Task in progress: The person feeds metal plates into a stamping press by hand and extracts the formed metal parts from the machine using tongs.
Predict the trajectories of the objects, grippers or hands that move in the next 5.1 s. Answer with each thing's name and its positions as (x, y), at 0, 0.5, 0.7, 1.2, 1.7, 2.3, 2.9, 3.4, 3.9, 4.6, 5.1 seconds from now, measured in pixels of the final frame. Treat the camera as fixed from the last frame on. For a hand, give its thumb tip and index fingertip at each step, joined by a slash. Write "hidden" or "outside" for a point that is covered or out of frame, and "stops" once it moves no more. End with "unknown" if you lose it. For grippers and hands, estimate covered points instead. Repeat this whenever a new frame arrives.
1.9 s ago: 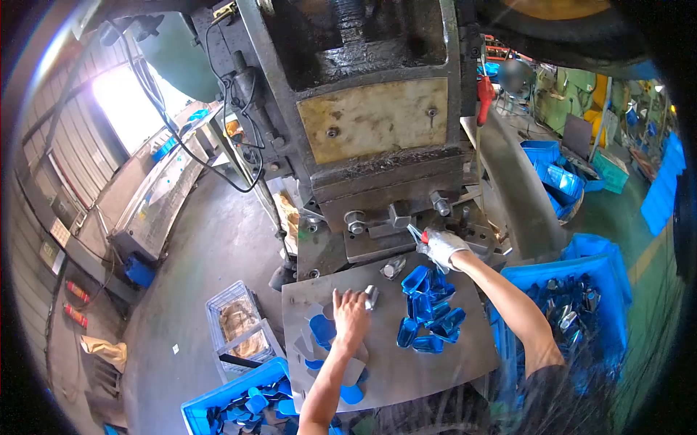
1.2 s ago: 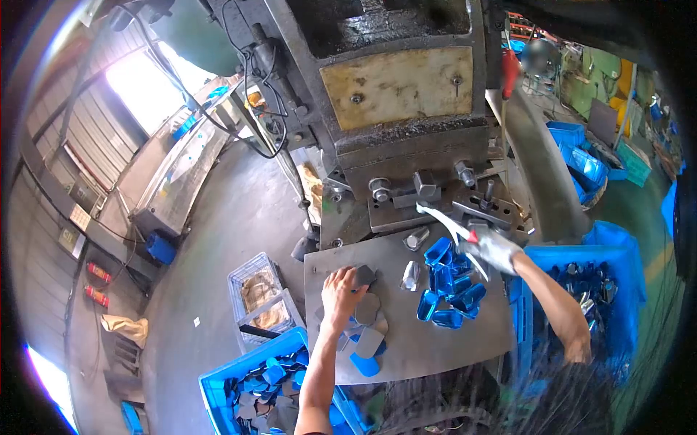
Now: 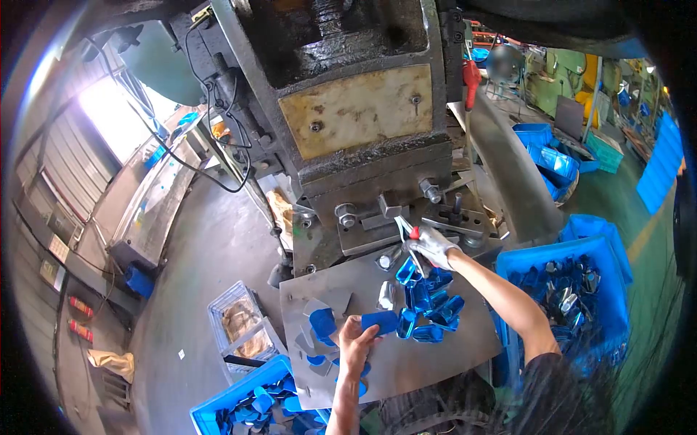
metal tongs with red grip: (411, 234) (442, 293) (434, 325) (414, 228) (418, 222) (421, 221) (426, 220) (496, 288) (455, 262) (546, 277) (562, 269)
silver formed metal part: (387, 295) (387, 295) (387, 295) (387, 295) (387, 295) (387, 295) (387, 295) (387, 295) (387, 295) (387, 295) (384, 330)
bunch of blue formed metal parts: (429, 294) (429, 294) (429, 294) (429, 294) (429, 294) (429, 294) (429, 294) (429, 294) (425, 286) (513, 285) hidden
blue formed metal part: (406, 323) (406, 323) (406, 323) (406, 323) (406, 323) (406, 323) (406, 323) (406, 323) (406, 323) (406, 323) (411, 342)
left hand: (375, 326)/(369, 319) (363, 317)/(369, 310) (368, 313)/(372, 305) (340, 331)/(324, 311) (337, 335)/(318, 313) (338, 334)/(321, 311) (335, 333)/(313, 307) (405, 312)/(411, 258) (411, 309)/(424, 259) (497, 314)/(521, 262) (436, 359)/(432, 323)
right hand: (406, 246)/(412, 245) (453, 316)/(462, 309) (451, 343)/(457, 324) (415, 241)/(424, 234) (418, 236)/(428, 230) (423, 234)/(433, 229) (433, 236)/(442, 237) (489, 303)/(481, 303) (446, 278)/(443, 279) (540, 290)/(530, 283) (554, 297)/(554, 287)

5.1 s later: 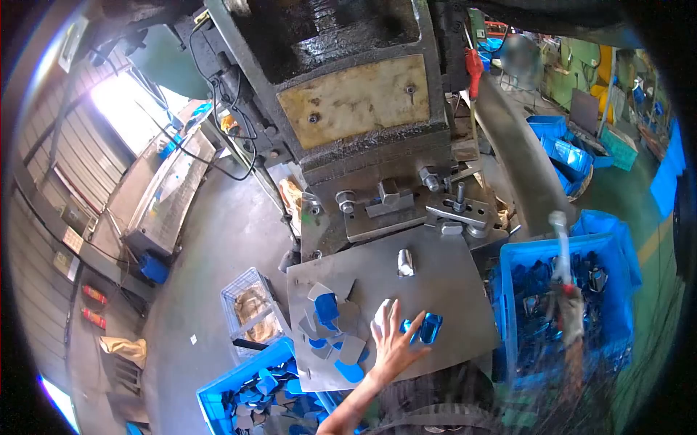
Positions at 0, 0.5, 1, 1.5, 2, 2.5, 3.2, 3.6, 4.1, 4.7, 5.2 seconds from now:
metal tongs with red grip: (564, 264) (401, 221) (453, 284) (432, 304) (418, 293) (415, 217) (421, 203) (418, 205) (463, 267) (442, 285) (404, 228)
silver formed metal part: (382, 315) (387, 300) (392, 284) stops
blue-coated metal plate: (327, 308) (327, 308) (324, 306) (324, 291) (372, 266) hidden hidden hidden hidden hidden hidden
blue-coated metal plate: hidden hidden hidden (322, 305) (346, 302) (383, 319) (381, 323) (389, 321) (385, 313) (391, 311) (382, 317)
blue formed metal part: (430, 327) (435, 296) stops
blue formed metal part: (409, 330) (410, 308) stops
left hand: (432, 348)/(429, 311) (413, 314)/(407, 286) (335, 317)/(312, 301) (318, 300)/(310, 293) (343, 302)/(337, 298) (381, 320)/(372, 310) (380, 326)/(372, 312) (386, 321)/(382, 307) (375, 319)/(377, 305) (382, 318)/(382, 304) (374, 320)/(374, 309)
right hand: (554, 293)/(556, 282) (395, 231)/(398, 233) (458, 307)/(463, 305) (445, 329)/(454, 319) (428, 315)/(437, 303) (417, 231)/(427, 226) (424, 215)/(434, 215) (422, 217)/(435, 222) (492, 288)/(470, 286) (456, 313)/(458, 304) (405, 246)/(406, 249)

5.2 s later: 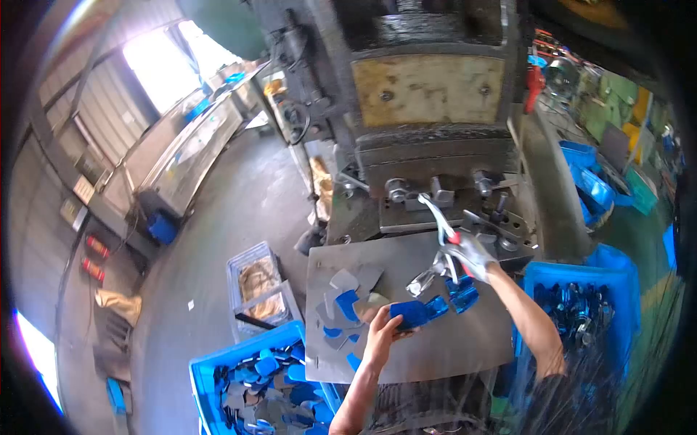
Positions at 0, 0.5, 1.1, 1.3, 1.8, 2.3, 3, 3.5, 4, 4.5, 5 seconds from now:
metal tongs with red grip: (445, 227) (482, 278) (468, 225) (460, 215) (463, 205) (474, 289) (455, 230) (479, 261) (468, 252) (461, 214) (472, 218)
blue-coated metal plate: (408, 315) (407, 305) (416, 313) (412, 317) (415, 317) (416, 312) (414, 313) (409, 301) (434, 222) hidden hidden
left hand: (401, 316)/(401, 305) (393, 305)/(400, 298) (406, 313)/(408, 302) (403, 317)/(406, 306) (404, 318)/(407, 308) (405, 314)/(409, 303) (401, 315)/(406, 305) (394, 300)/(403, 291) (385, 319)/(366, 293) (385, 323)/(376, 290) (376, 317)/(371, 287)
right hand: (444, 246)/(443, 249) (480, 301)/(487, 301) (467, 243)/(477, 242) (460, 228)/(469, 224) (468, 216)/(475, 217) (478, 313)/(478, 312) (456, 251)/(461, 249) (476, 286)/(482, 287) (473, 277)/(483, 270) (460, 228)/(469, 225) (471, 235)/(473, 237)

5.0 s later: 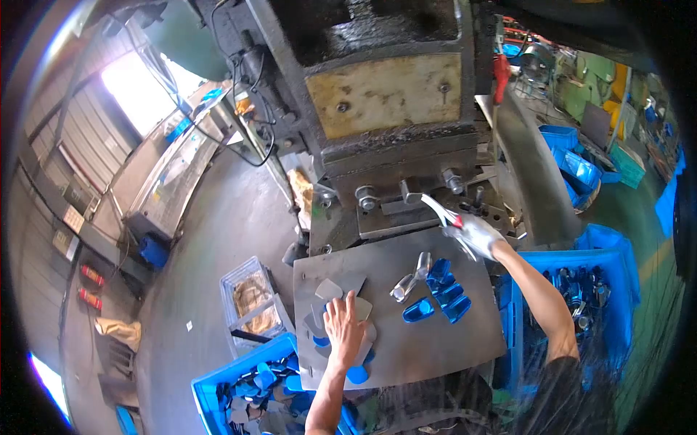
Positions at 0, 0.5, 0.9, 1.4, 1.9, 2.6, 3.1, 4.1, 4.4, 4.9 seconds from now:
metal tongs with red grip: (448, 216) (448, 295) (448, 263) (423, 224) (454, 303) (437, 228) (435, 213) (458, 263) (459, 279) (449, 278)
blue-coated metal plate: (362, 309) (357, 305) (337, 297) (363, 320) (362, 317) (402, 202) hidden hidden hidden hidden
blue-coated metal plate: hidden hidden (354, 296) (364, 321) (368, 325) (392, 330) (394, 336) (403, 324) (404, 322) (403, 317)
left hand: (362, 323)/(353, 294) (358, 315)/(352, 296) (348, 308)/(345, 294) (348, 311)/(365, 302) (352, 298)/(378, 291) (384, 311)/(406, 312) (390, 319)/(403, 319) (392, 318)/(395, 318) stops
right hand: (448, 233)/(451, 235) (455, 316)/(462, 314) (453, 285)/(457, 288) (419, 237)/(421, 244) (466, 328)/(473, 312) (442, 248)/(451, 242) (437, 228)/(445, 222) (464, 284)/(471, 283) (463, 302)/(469, 304) (458, 305)/(466, 297)

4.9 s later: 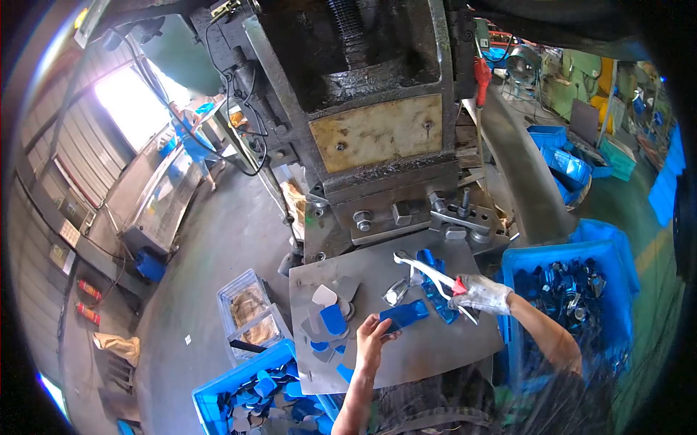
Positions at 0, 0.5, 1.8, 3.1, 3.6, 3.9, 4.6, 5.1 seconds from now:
metal tongs with red grip: (440, 277) (416, 226) (422, 220) (445, 268) (444, 296) (441, 295) (493, 293) (555, 320)
blue-coated metal plate: (397, 318) (386, 318) hidden hidden hidden hidden hidden (396, 197)
blue-coated metal plate: hidden hidden (363, 360) (367, 319) (384, 319) (385, 321) (380, 341) (399, 354)
left hand: (387, 319)/(387, 319) (373, 321)/(373, 325) (376, 369)/(354, 349) (357, 324)/(353, 314) (373, 320)/(371, 312) (374, 320)/(372, 313) (369, 338)/(372, 330) (391, 347)/(393, 336)
right hand: (450, 302)/(457, 294) (412, 240)/(415, 243) (423, 232)/(431, 226) (455, 287)/(450, 290) (455, 321)/(459, 312) (452, 321)/(457, 313) (497, 330)/(503, 316) (549, 350)/(549, 346)

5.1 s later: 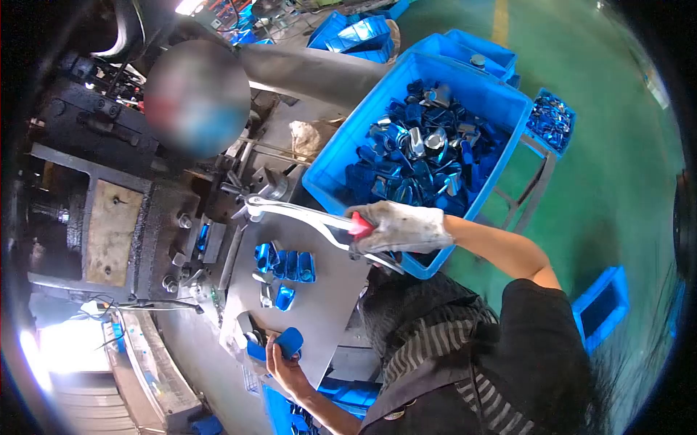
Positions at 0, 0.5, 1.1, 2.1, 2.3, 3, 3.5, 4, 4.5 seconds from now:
metal tongs with red grip: (327, 221) (317, 256) (446, 175) (369, 236) (351, 256) (373, 247) (369, 249) (287, 254) (215, 254)
blue-coated metal plate: (288, 343) (290, 345) (303, 309) (311, 332) (313, 339) (321, 332) (319, 337) (295, 330) (281, 333)
left hand: (272, 346)/(270, 336) (275, 349)/(273, 339) (287, 311)/(285, 299) (295, 336)/(295, 326) (296, 342)/(296, 333) (302, 334)/(302, 326) (300, 339)/(300, 330) (288, 339)/(282, 331) (274, 342)/(271, 336)
right hand: (352, 251)/(360, 241) (349, 284)/(349, 268) (470, 223)/(455, 204) (402, 274)/(388, 253) (382, 285)/(370, 267) (403, 279)/(390, 263) (398, 282)/(386, 263) (311, 273)/(311, 261) (221, 264)/(225, 261)

